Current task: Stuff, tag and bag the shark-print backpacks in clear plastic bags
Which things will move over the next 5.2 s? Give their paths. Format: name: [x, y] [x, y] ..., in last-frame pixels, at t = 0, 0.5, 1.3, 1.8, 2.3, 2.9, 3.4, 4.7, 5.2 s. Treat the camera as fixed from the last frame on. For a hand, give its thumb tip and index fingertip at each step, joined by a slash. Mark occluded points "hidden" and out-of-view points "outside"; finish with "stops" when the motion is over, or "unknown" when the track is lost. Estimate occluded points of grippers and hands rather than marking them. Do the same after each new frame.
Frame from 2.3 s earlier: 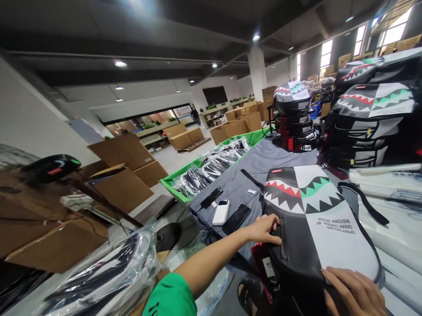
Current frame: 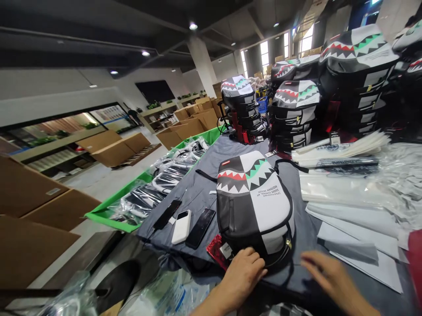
black and white shark-print backpack: [254, 204] [258, 206] [255, 207] [255, 207] [255, 207] [255, 207] [255, 207] [256, 203] [253, 190]
translucent white wrapping sheet: [349, 250] [342, 244] [327, 291] [265, 279] [254, 266] [290, 271] [283, 259] [271, 265] [260, 232]
left hand: [268, 268]/[264, 266] [280, 269]/[276, 268] [320, 301]/[325, 304] [250, 261]/[253, 262] [267, 279]/[269, 273] [268, 277]/[277, 276] [279, 275]/[280, 268] [254, 277]/[249, 261] [234, 223]/[234, 232]
right hand: [304, 258]/[301, 254] [338, 244]/[345, 246] outside/[308, 294] [290, 270]/[276, 267] [284, 268]/[269, 263] [297, 243]/[302, 245] [305, 255]/[295, 249] unknown

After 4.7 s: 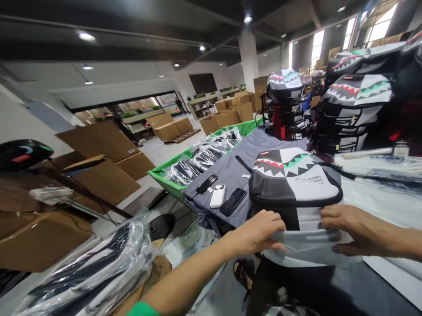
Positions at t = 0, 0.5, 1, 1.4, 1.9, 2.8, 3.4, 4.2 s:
black and white shark-print backpack: [295, 193] [295, 179] [292, 182] [294, 192] [296, 188] [289, 191] stops
translucent white wrapping sheet: [307, 248] [306, 211] [302, 221] [307, 245] [305, 229] [297, 241] [302, 242] [305, 244]
left hand: [287, 253]/[285, 237] [279, 200]/[277, 208] [277, 212]/[274, 219] [284, 242]/[278, 246] [280, 219]/[280, 232] [285, 247]/[280, 233] [288, 248]/[286, 247] [297, 264]/[284, 245]

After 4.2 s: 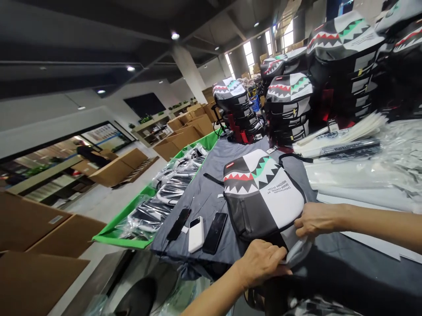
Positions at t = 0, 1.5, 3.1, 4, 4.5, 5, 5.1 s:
black and white shark-print backpack: [264, 198] [266, 200] [269, 191] [260, 185] [260, 184] [266, 184] [267, 186]
translucent white wrapping sheet: [296, 248] [316, 240] [321, 238] [324, 212] [330, 213] [329, 215] [335, 220]
left hand: [296, 275]/[278, 258] [306, 258]/[302, 267] [314, 235]/[308, 238] [300, 226]/[304, 231] [301, 225]/[304, 230] [307, 236]/[305, 233] [316, 245]/[306, 236]
right hand: [304, 231]/[307, 236] [308, 224]/[305, 228] [306, 220]/[298, 218] outside outside [393, 285]/[390, 286] [351, 257]/[348, 265]

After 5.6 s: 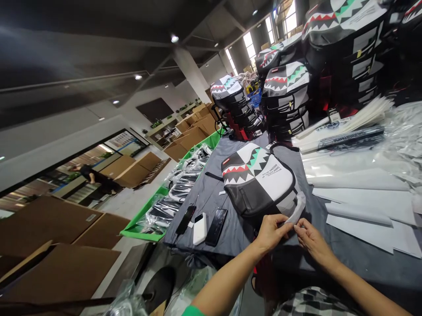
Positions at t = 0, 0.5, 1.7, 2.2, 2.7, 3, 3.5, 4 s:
black and white shark-print backpack: [258, 183] [259, 182] [265, 184] [264, 177] [249, 197] [250, 195] [244, 190] [244, 192]
translucent white wrapping sheet: [297, 210] [298, 208] [233, 241] stops
translucent white wrapping sheet: hidden hidden hidden hidden [354, 232] [354, 232] [346, 223] [349, 224]
left hand: [297, 223]/[295, 227] [294, 223]/[296, 225] [246, 202]/[234, 190] unknown
right hand: [296, 225]/[297, 233] [290, 221]/[290, 220] unknown

